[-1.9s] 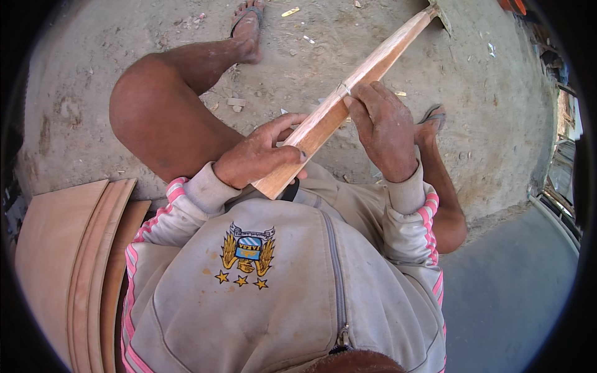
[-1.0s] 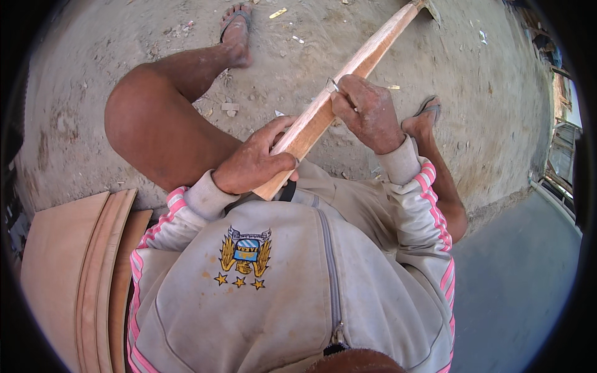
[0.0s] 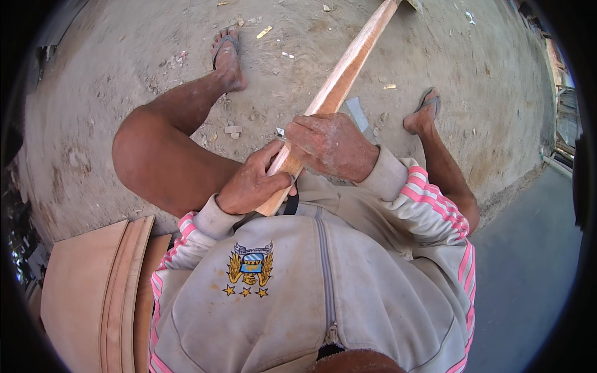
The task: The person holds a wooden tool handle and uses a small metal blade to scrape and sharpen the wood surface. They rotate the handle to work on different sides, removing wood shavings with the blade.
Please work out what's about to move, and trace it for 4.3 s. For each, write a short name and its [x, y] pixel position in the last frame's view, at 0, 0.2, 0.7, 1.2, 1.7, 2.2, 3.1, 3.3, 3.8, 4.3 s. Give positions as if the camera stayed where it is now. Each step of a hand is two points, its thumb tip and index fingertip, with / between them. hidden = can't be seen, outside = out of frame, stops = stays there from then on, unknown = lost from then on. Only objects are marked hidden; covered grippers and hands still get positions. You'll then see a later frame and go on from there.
shovel with wooden handle: [343, 75] [345, 70] [355, 62] [350, 66] [344, 59] [347, 45] outside outside outside outside
small shard-like scraper blade: [281, 133] [323, 83] [324, 71] [387, 33] [424, 41] [432, 57] [386, 62] [368, 68] [351, 60] [301, 57]
left hand: [288, 180]/[299, 141] [287, 181]/[300, 144] [283, 179]/[297, 141] [291, 162]/[287, 143] [329, 96]/[317, 95] [361, 52]/[350, 52] unknown
right hand: [304, 128]/[313, 123] [324, 102]/[330, 95] [324, 90]/[330, 86] [387, 42]/[387, 42] [424, 46]/[419, 41] [439, 63]/[431, 48] [392, 62]/[384, 57] [371, 72]/[364, 72] [354, 65]/[348, 67] [304, 63]/[299, 67]

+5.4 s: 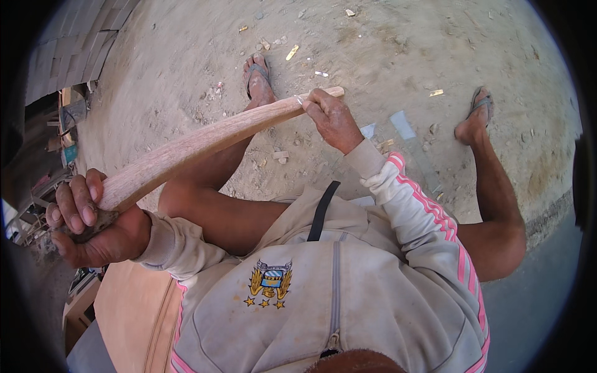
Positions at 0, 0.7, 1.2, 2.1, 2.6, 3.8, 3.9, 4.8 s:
shovel with wooden handle: [187, 149] [185, 162] [185, 162] [179, 175] [168, 189] [116, 213] [120, 206] [179, 163]
small shard-like scraper blade: [300, 101] [274, 111] [276, 110] [291, 109] [255, 128] [295, 104] [286, 106] [282, 106]
left hand: [59, 242]/[63, 225] [65, 255]/[65, 235] [72, 264]/[67, 242] [81, 275]/[69, 251] [88, 273]/[76, 247] [80, 226]/[79, 206] [81, 230]/[78, 209] [63, 248]/[65, 227]
right hand: [299, 105]/[303, 108] [282, 114]/[287, 120] [277, 117]/[282, 122] [292, 115]/[299, 121] [272, 126]/[278, 132] [297, 105]/[303, 113] [289, 110]/[294, 117] [283, 113]/[287, 118]

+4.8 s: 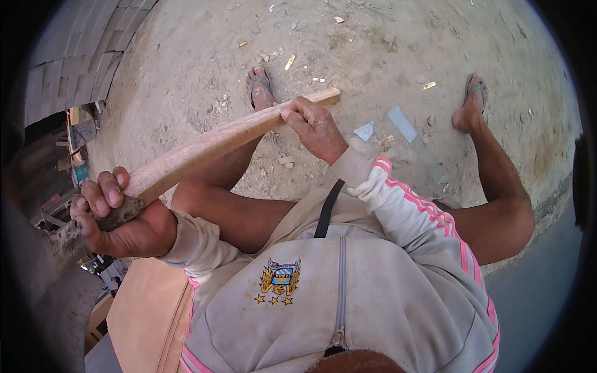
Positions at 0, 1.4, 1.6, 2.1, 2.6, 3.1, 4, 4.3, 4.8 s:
shovel with wooden handle: [191, 157] [198, 144] stops
small shard-like scraper blade: [281, 109] [299, 99] [274, 108] [300, 97] [322, 97] [320, 94] [313, 92] [306, 92] [314, 93]
left hand: [82, 229]/[86, 209] [79, 206]/[89, 204] [81, 204]/[92, 203] [79, 199]/[92, 199] stops
right hand: [282, 115]/[286, 120] [300, 104]/[303, 109] [286, 106]/[290, 110] [299, 102]/[301, 107] [325, 100]/[328, 102] [320, 98]/[325, 97] [316, 96]/[321, 96] [309, 97]/[314, 97] [316, 96]/[321, 97]

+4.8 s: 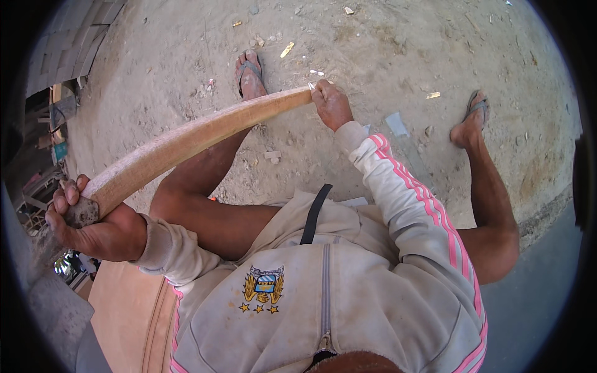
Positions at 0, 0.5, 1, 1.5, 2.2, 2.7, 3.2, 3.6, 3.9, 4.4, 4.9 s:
shovel with wooden handle: [175, 146] [174, 147] [178, 146] [180, 148] [181, 141] [179, 142] [139, 152] [188, 35] outside outside outside
small shard-like scraper blade: [312, 88] [318, 91] [282, 95] [323, 87] [325, 84] [301, 87] [279, 93] [418, 40] [514, 121] [539, 210] [534, 203]
left hand: [50, 220]/[61, 215] [51, 221]/[62, 215] [55, 213]/[65, 213] [57, 230]/[65, 226] [56, 209]/[65, 210] [58, 205]/[66, 206] [54, 190]/[60, 185] unknown
right hand: [314, 91]/[319, 93] [315, 94]/[319, 97] [295, 99]/[302, 98] [323, 92]/[327, 90] [325, 88]/[329, 88] [308, 89]/[311, 87] [284, 94]/[287, 93] [426, 45]/[417, 51] [519, 130]/[506, 129] [542, 214]/[535, 210] [534, 209]/[523, 205]

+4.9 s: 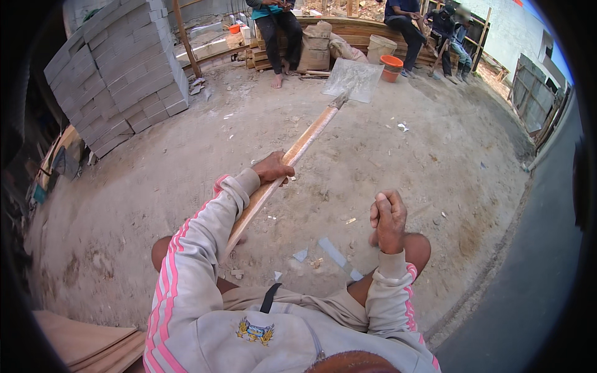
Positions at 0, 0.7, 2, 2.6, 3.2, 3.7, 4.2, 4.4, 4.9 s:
shovel with wooden handle: [303, 145] [292, 207] [271, 223] [271, 223] [273, 210] [268, 195] [266, 194] [263, 193] [269, 192]
small shard-like scraper blade: [380, 193] [382, 206] [346, 229] [344, 251] [325, 211] [321, 195] [319, 194] [303, 192] [310, 192]
left hand: [293, 174]/[290, 166] [269, 229]/[270, 213] [278, 265]/[277, 253] [282, 262]/[280, 251] [264, 217]/[252, 205] [98, 250]/[113, 157] [110, 264]/[112, 185] [110, 252]/[114, 188] [108, 233]/[117, 184]
right hand: [381, 194]/[377, 200] [383, 208]/[380, 210] [346, 226]/[345, 229] [346, 253]/[344, 254] [322, 211]/[321, 213] [324, 198]/[324, 197] [321, 198]/[320, 192] [309, 197]/[308, 189] [308, 198]/[307, 189]

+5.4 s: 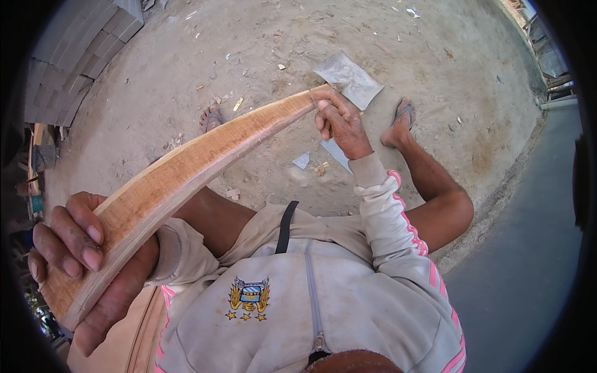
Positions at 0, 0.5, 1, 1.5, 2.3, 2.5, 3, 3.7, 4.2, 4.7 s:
shovel with wooden handle: [247, 131] [234, 138] [221, 136] [228, 135] [198, 55] outside outside outside outside outside
small shard-like scraper blade: [314, 99] [315, 101] [318, 101] [320, 100] [368, 83] [415, 70] [429, 77] [385, 62] [381, 49] [390, 54]
left hand: [118, 361]/[43, 269] [97, 341]/[63, 267] [82, 323]/[63, 258] [96, 334]/[72, 267] unknown
right hand: [322, 104]/[312, 98] [318, 108]/[317, 97] [322, 110]/[323, 105] [323, 108]/[327, 108] [374, 65]/[363, 69] [421, 59]/[411, 60] [431, 76]/[426, 74] [386, 63]/[384, 64] [385, 50]/[380, 52] [398, 53]/[390, 55]

